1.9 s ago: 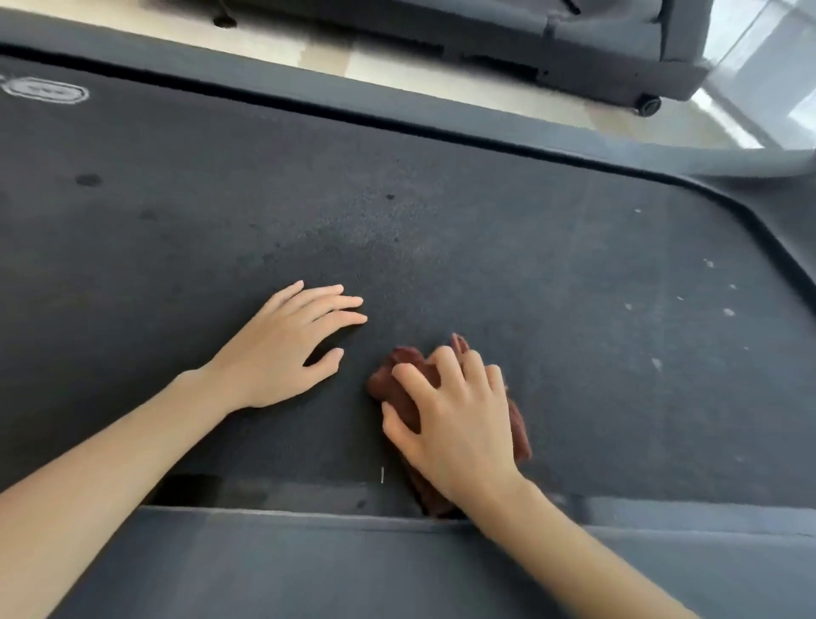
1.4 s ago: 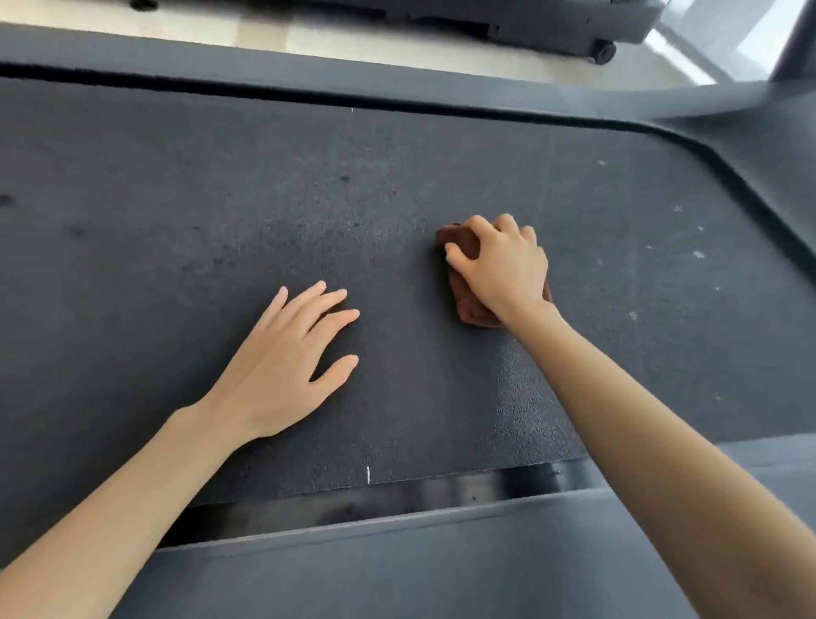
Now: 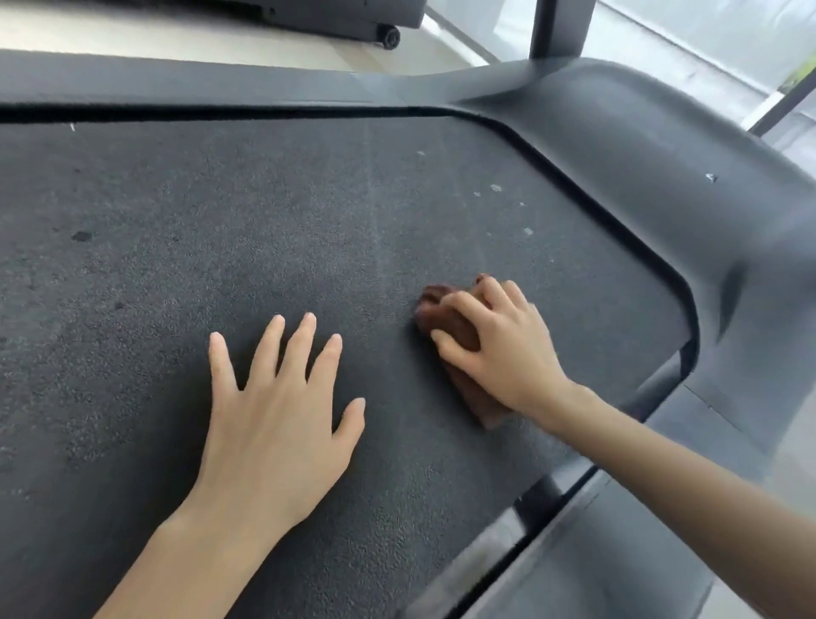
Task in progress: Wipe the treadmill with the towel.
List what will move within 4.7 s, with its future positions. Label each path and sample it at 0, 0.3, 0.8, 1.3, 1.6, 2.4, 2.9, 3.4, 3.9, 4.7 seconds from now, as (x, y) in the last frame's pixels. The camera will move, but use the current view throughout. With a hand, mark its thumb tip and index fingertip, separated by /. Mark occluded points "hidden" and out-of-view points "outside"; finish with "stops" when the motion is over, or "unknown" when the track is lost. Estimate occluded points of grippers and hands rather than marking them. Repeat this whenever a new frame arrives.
brown towel: (472, 351) (523, 400) (506, 257) (598, 342) (553, 253) (652, 334) (641, 253) (555, 275) (281, 369) outside
left hand: (353, 407)/(325, 356) (448, 349)/(428, 295) (468, 338)/(442, 305) (506, 324)/(482, 291) (506, 322)/(481, 291) (510, 323)/(483, 292) (550, 328)/(529, 298) (475, 334)/(466, 297) (137, 530)/(152, 443) unknown
right hand: (432, 331)/(444, 309) (484, 380)/(487, 358) (478, 229)/(490, 220) (564, 317)/(560, 310) (530, 228)/(538, 223) (627, 310)/(632, 298) (615, 226)/(630, 223) (514, 251)/(521, 246) (199, 376)/(224, 349) unknown

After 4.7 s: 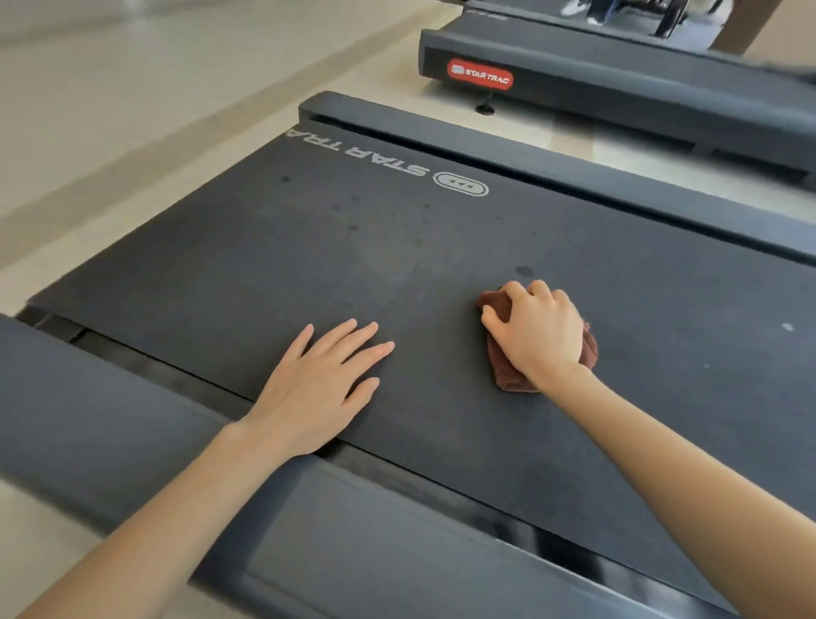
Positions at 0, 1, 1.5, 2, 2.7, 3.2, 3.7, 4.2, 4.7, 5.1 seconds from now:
brown towel: (528, 340) (267, 271) outside hidden hidden outside outside outside outside outside
left hand: (373, 373)/(391, 333) (102, 245)/(134, 229) unknown
right hand: (490, 306)/(510, 303) (222, 237)/(253, 244) outside unknown

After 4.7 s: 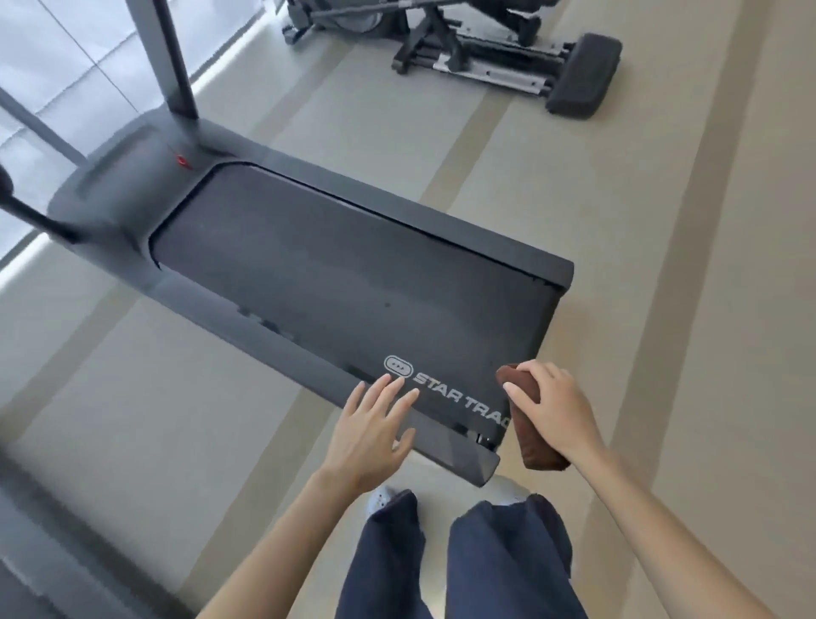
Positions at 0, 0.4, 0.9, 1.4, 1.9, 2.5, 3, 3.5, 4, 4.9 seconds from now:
brown towel: (533, 417) (498, 411) (487, 409) (488, 409) (428, 435) (481, 403) (492, 372) (489, 390) (451, 385) (465, 378)
left hand: (413, 422)/(416, 382) (422, 402)/(427, 378) (451, 388)/(456, 371) (452, 386)/(458, 370) (385, 387)/(385, 373) (447, 381)/(451, 366) (456, 383)/(460, 368) (456, 382)/(460, 367) (394, 354)/(391, 339) (394, 354)/(392, 340)
right hand: (510, 381)/(516, 374) (492, 384)/(500, 380) (479, 393)/(486, 389) (478, 395)/(487, 390) (414, 423)/(420, 420) (467, 397)/(480, 389) (480, 358)/(490, 353) (480, 379)/(488, 375) (437, 377)/(443, 372) (451, 374)/(455, 369)

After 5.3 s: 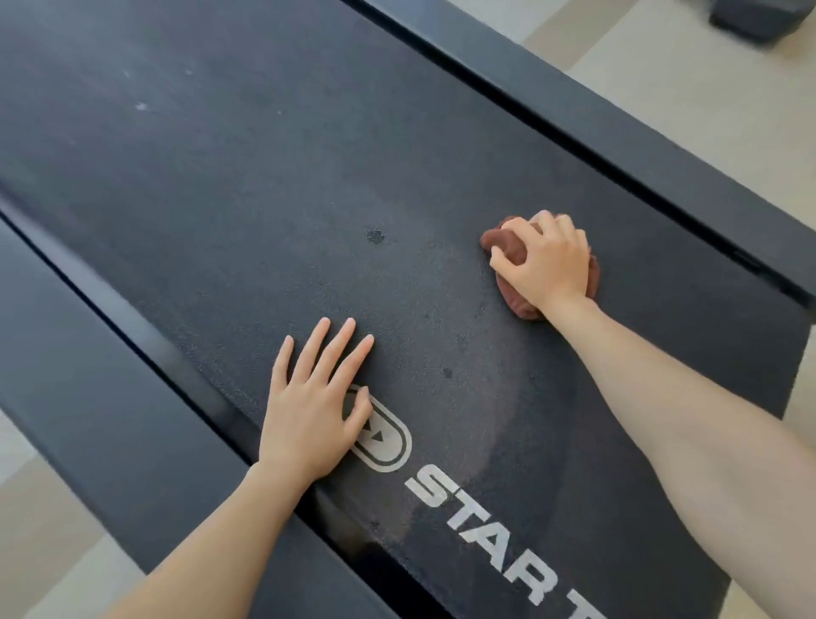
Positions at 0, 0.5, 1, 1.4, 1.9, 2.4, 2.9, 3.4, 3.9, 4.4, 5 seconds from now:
brown towel: (535, 268) (475, 505) (467, 551) (478, 550) (464, 560) (408, 554) (388, 405) (424, 239) (349, 377) (393, 184) (318, 326)
left hand: (361, 385)/(365, 336) (364, 384)/(365, 333) (359, 382)/(365, 334) (346, 374)/(369, 333) (345, 384)/(370, 340) (265, 326)/(297, 294) (238, 312)/(271, 280) (231, 309)/(262, 273) (201, 262)/(239, 233) (224, 259)/(255, 234) (220, 262)/(253, 238)
right hand: (499, 249)/(511, 236) (424, 484)/(439, 460) (412, 530)/(420, 511) (421, 559)/(430, 530) (405, 551)/(416, 527) (362, 514)/(386, 490) (359, 358)/(386, 352) (391, 202)/(414, 200) (307, 356)/(329, 339) (360, 149)/(384, 144) (281, 306)/(296, 298)

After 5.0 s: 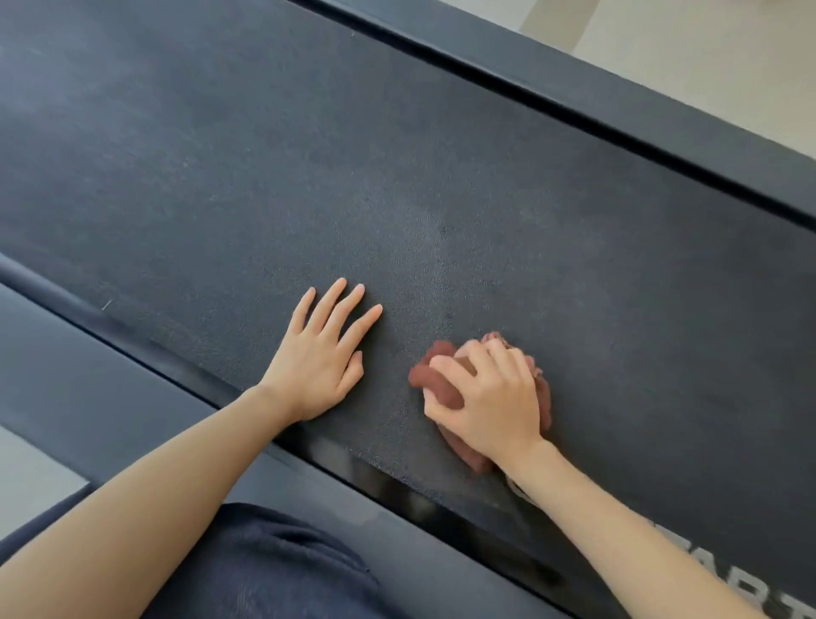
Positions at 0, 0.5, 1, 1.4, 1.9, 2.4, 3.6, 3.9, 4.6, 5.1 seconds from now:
brown towel: (478, 398) (455, 261) (414, 278) (385, 320) (375, 418) (400, 240) (316, 168) (203, 241) (228, 306) (255, 343)
left hand: (357, 352)/(369, 315) (243, 383)/(265, 341) (301, 300)/(320, 261) (299, 302)/(314, 262) (284, 298)/(303, 265) (243, 304)/(278, 280) (64, 242)/(67, 201) (78, 245)/(74, 199) stops
right hand: (434, 385)/(442, 372) (413, 245)/(427, 233) (374, 253)/(393, 241) (349, 308)/(371, 283) (334, 408)/(359, 381) (370, 218)/(390, 198) (280, 153)/(294, 121) (158, 245)/(158, 215) (214, 321)/(203, 287) (238, 359)/(225, 329)

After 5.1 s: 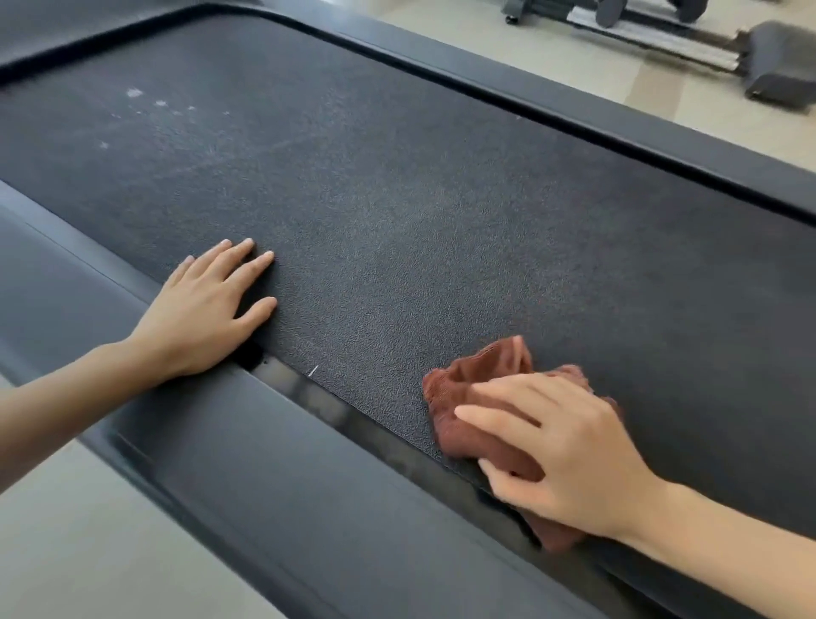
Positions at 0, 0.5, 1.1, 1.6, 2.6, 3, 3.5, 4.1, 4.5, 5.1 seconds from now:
brown towel: (513, 431) (433, 215) (426, 206) (408, 221) (323, 207) (256, 170) (132, 174) (85, 162) (117, 124) (91, 90)
left hand: (275, 297)/(270, 251) (276, 298)/(273, 245) (274, 296)/(267, 240) (123, 223)/(123, 186) (73, 203)/(88, 164) (46, 194)/(53, 154) (7, 178)/(10, 146) outside outside outside
right hand: (486, 452)/(464, 409) (388, 177)/(403, 176) (388, 196)/(402, 170) (381, 205)/(386, 176) (294, 175)/(321, 163) (233, 163)/(231, 139) (108, 179)/(96, 160) (59, 163)/(46, 142) (76, 113)/(90, 102) (46, 79)/(55, 66)

